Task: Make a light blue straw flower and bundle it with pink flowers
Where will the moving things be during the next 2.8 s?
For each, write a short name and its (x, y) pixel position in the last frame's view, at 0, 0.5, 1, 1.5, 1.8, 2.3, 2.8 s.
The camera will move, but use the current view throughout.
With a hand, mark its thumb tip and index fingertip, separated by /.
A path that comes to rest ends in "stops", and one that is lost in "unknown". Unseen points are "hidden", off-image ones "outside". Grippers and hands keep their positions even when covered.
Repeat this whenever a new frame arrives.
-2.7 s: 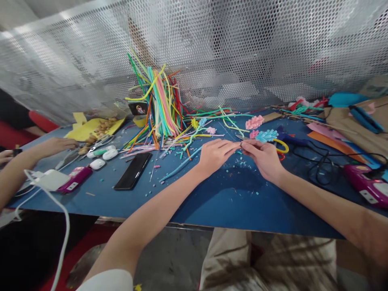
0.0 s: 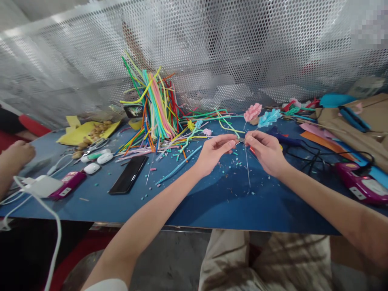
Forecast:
pink and light blue straw flower bunch: (256, 124) (248, 134) (248, 134) (247, 139) stops
left hand: (235, 144)/(237, 138) (236, 150)/(235, 149) (236, 153)/(235, 153) stops
right hand: (247, 138)/(248, 142) (239, 144)/(241, 148) (240, 144)/(242, 148) (239, 144)/(240, 149) (244, 143)/(243, 146) (241, 151)/(241, 153) (241, 150)/(241, 154)

